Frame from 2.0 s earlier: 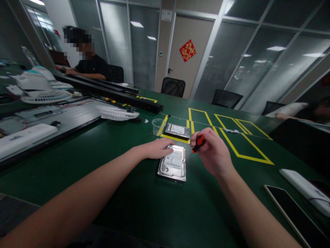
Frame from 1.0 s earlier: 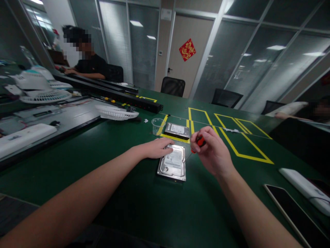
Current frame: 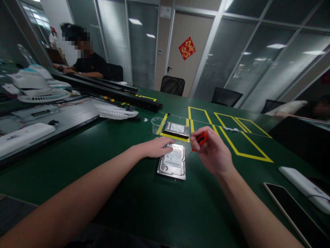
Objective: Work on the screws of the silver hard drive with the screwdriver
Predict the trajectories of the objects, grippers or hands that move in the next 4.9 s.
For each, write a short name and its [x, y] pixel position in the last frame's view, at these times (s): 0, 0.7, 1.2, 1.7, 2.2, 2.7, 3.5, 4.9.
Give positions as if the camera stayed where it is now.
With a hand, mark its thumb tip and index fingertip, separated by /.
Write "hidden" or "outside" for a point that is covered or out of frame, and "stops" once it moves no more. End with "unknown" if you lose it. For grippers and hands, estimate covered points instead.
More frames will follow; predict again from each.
right hand: [207, 130]/[199, 134] [202, 132]/[203, 136] [206, 130]/[198, 136] [201, 132]/[202, 137] [206, 129]/[197, 136] [202, 131]/[202, 137] [205, 130]/[201, 135] [205, 130]/[198, 136]

